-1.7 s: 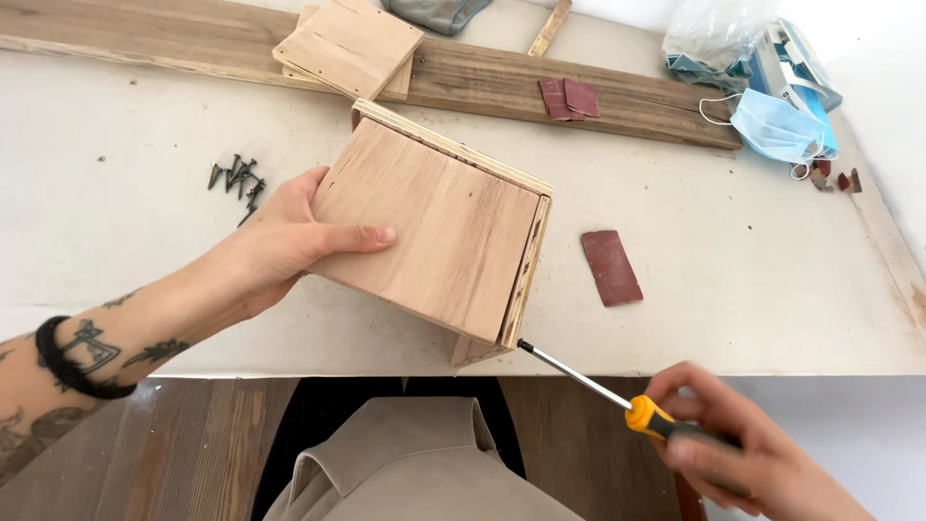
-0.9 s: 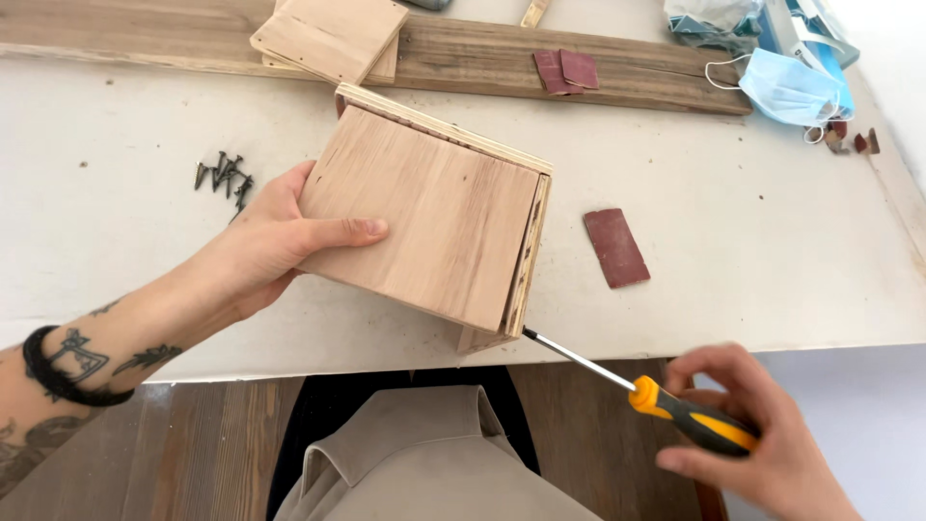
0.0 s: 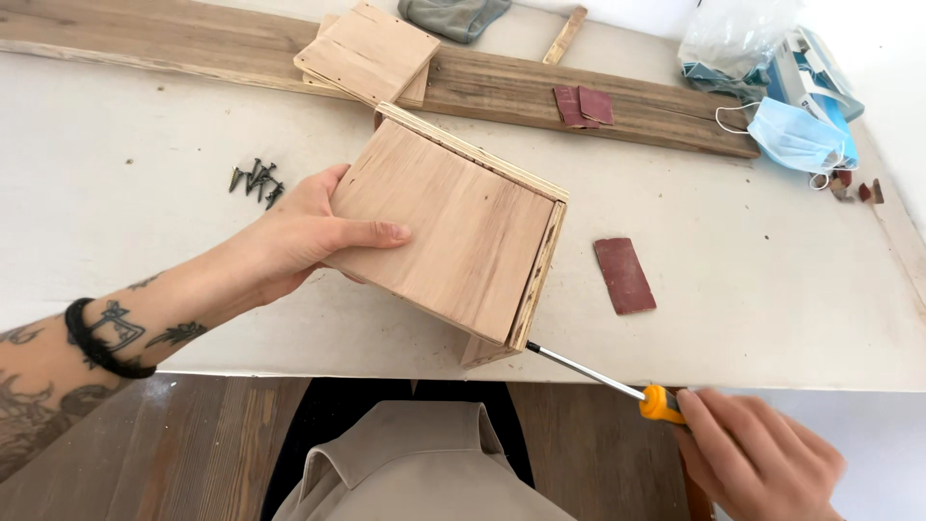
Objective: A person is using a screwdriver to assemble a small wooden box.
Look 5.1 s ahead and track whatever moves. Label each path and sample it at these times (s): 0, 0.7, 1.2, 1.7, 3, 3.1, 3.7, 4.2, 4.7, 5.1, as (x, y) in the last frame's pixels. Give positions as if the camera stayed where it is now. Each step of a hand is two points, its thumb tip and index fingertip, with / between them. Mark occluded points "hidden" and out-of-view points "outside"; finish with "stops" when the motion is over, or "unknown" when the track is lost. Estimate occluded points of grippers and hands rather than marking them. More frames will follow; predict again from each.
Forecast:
small plywood box: (449, 232) (445, 229) (454, 231) (456, 229) (548, 263) (561, 252) (526, 247) (533, 223) (534, 224) (542, 225)
yellow and black screwdriver: (655, 402) (649, 401) (642, 410) (652, 395) (681, 296) (713, 289) (658, 256) (646, 176) stops
left hand: (402, 235)/(392, 183) (402, 235)/(389, 186) (412, 236)/(395, 184) (414, 234)/(399, 183) (427, 238)/(452, 220) (428, 242)/(453, 240) (267, 182)/(274, 170) (304, 188)/(305, 175) (477, 141)/(485, 123) (471, 149)/(479, 133)
right hand: (684, 408)/(681, 389) (656, 424)/(666, 394) (653, 426)/(654, 435) (668, 412)/(671, 409) (668, 305)/(640, 280) (682, 296)/(656, 255) (615, 265)/(613, 220) (618, 196)/(604, 169) (613, 183)/(603, 175) (641, 179)/(641, 172)

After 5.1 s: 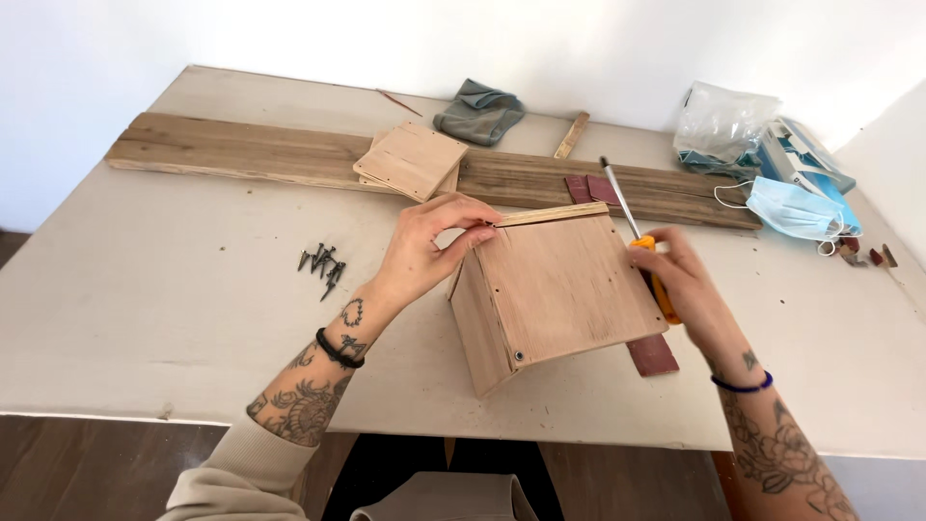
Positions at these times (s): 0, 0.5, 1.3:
yellow and black screwdriver: (644, 247) (693, 95) (526, 137)
right hand: (635, 253)/(637, 248) (716, 145)/(787, 95) (543, 45)/(564, 40)

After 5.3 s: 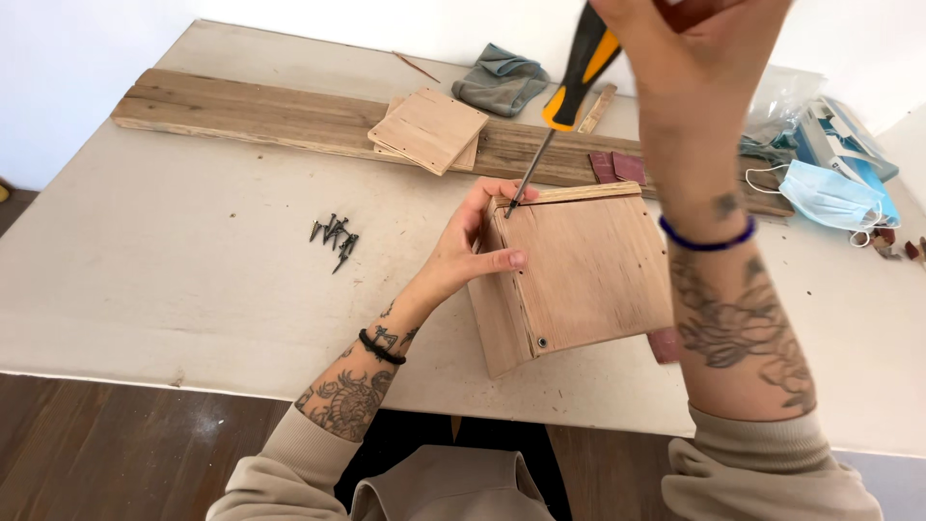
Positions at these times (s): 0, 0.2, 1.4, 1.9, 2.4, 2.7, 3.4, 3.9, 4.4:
yellow and black screwdriver: (560, 111) (555, 123) (550, 132) (554, 138) (562, 122) (565, 115) (560, 115) (548, 123) (559, 118)
left hand: (526, 258)/(518, 205) (525, 254)/(511, 204) (505, 239)/(511, 207) (502, 228)/(509, 206) (500, 220)/(509, 205) (501, 222)/(509, 207) (505, 219)/(512, 205) (529, 188)/(531, 172) (528, 178)/(534, 194)
right hand: outside outside outside/(600, 35) outside/(604, 56) unknown

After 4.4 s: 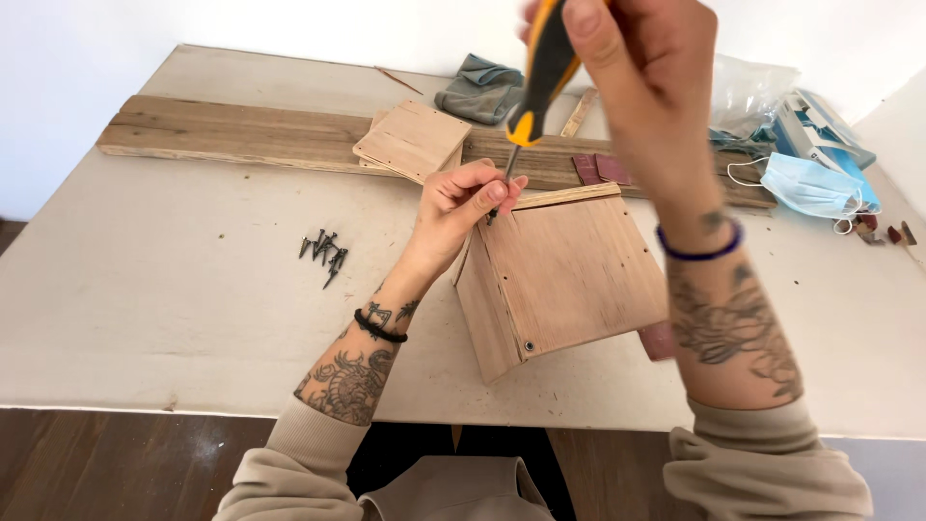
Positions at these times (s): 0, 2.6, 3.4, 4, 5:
small plywood box: (558, 276) (558, 276) (542, 298) (549, 312) (480, 263)
yellow and black screwdriver: (525, 126) (512, 131) (524, 142) (627, 230) (770, 382)
black screw: (491, 217) (488, 223) (475, 221) (495, 231) (528, 353)
left hand: (505, 184)/(513, 200) (500, 196)/(513, 202) (460, 276)/(478, 198) (464, 281)/(460, 237) (374, 221)/(396, 209)
right hand: outside/(569, 8) (537, 74)/(521, 77) (519, 61)/(572, 42) (717, 215)/(756, 201) (741, 434)/(760, 378)

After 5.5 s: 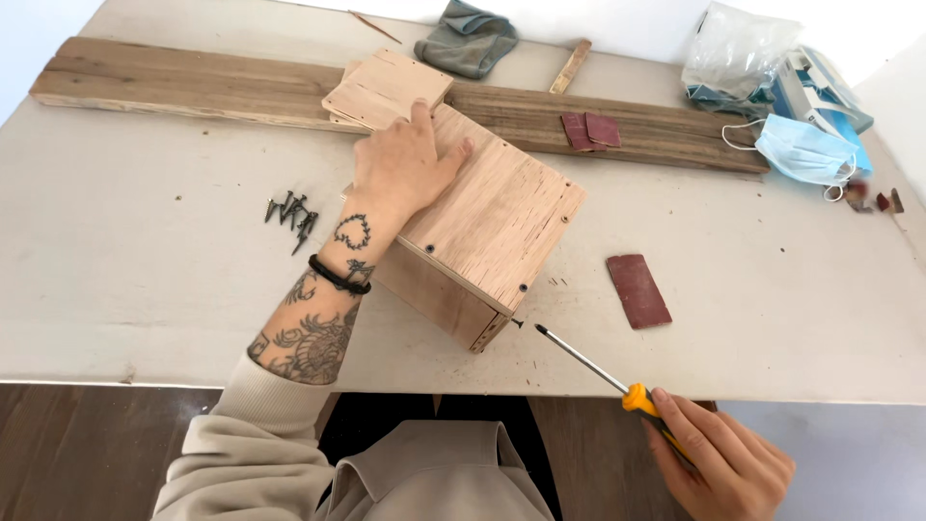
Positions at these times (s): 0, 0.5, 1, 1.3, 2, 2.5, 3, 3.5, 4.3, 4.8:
yellow and black screwdriver: (638, 399) (625, 400) (629, 389) (629, 401) (627, 400) (622, 401) (623, 404) (619, 405) (628, 406) (617, 416)
black screw: (517, 321) (519, 325) (520, 323) (520, 324) (521, 324) (526, 328) (523, 326) (523, 322) (526, 328) (522, 347)
left hand: (471, 138)/(421, 110) (467, 138)/(410, 152) (462, 136)/(406, 152) (466, 137)/(410, 150) (463, 132)/(408, 137) (464, 134)/(422, 167) (462, 153)/(413, 131) (404, 201)/(391, 217) (395, 203)/(362, 242) (393, 208)/(370, 243)
right hand: (656, 399)/(659, 390) (644, 406)/(646, 395) (646, 422)/(647, 408) (643, 411)/(655, 400) (639, 428)/(649, 407) (644, 419)/(638, 409) (642, 421)/(650, 404) (629, 418)/(643, 408) (630, 417)/(653, 411) (633, 432)/(634, 432)

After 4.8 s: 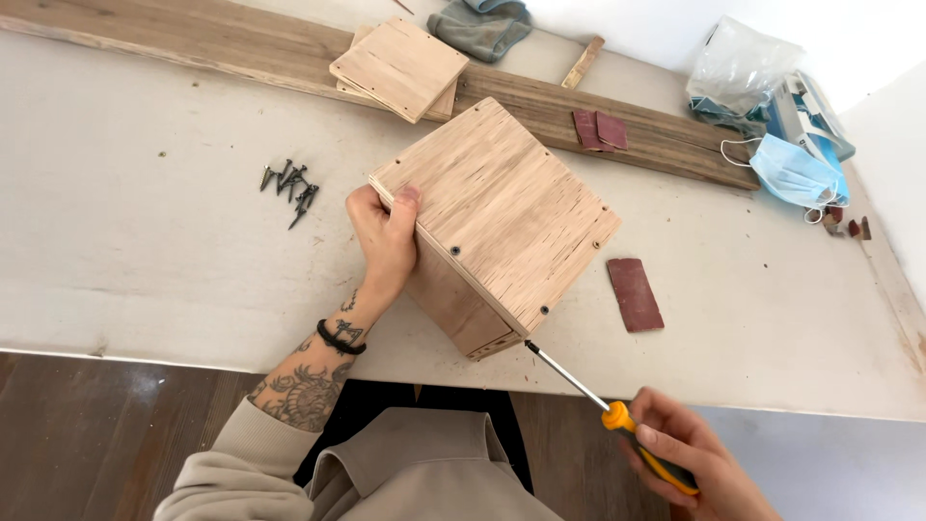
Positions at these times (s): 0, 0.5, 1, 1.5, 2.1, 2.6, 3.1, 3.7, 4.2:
yellow and black screwdriver: (616, 417) (618, 416) (637, 409) (628, 412) (623, 412) (635, 396) (619, 410) (616, 411) (635, 402)
black screw: (527, 343) (526, 338) (532, 336) (532, 332) (530, 334) (532, 328) (535, 328) (533, 328) (542, 318)
right hand: (632, 434)/(631, 434) (619, 437)/(628, 425) (642, 420)/(657, 406) (636, 421)/(653, 407) (636, 412)/(631, 433) (647, 422)/(662, 409) (633, 413)/(624, 435) (622, 425)/(643, 409) (649, 428)/(651, 422)

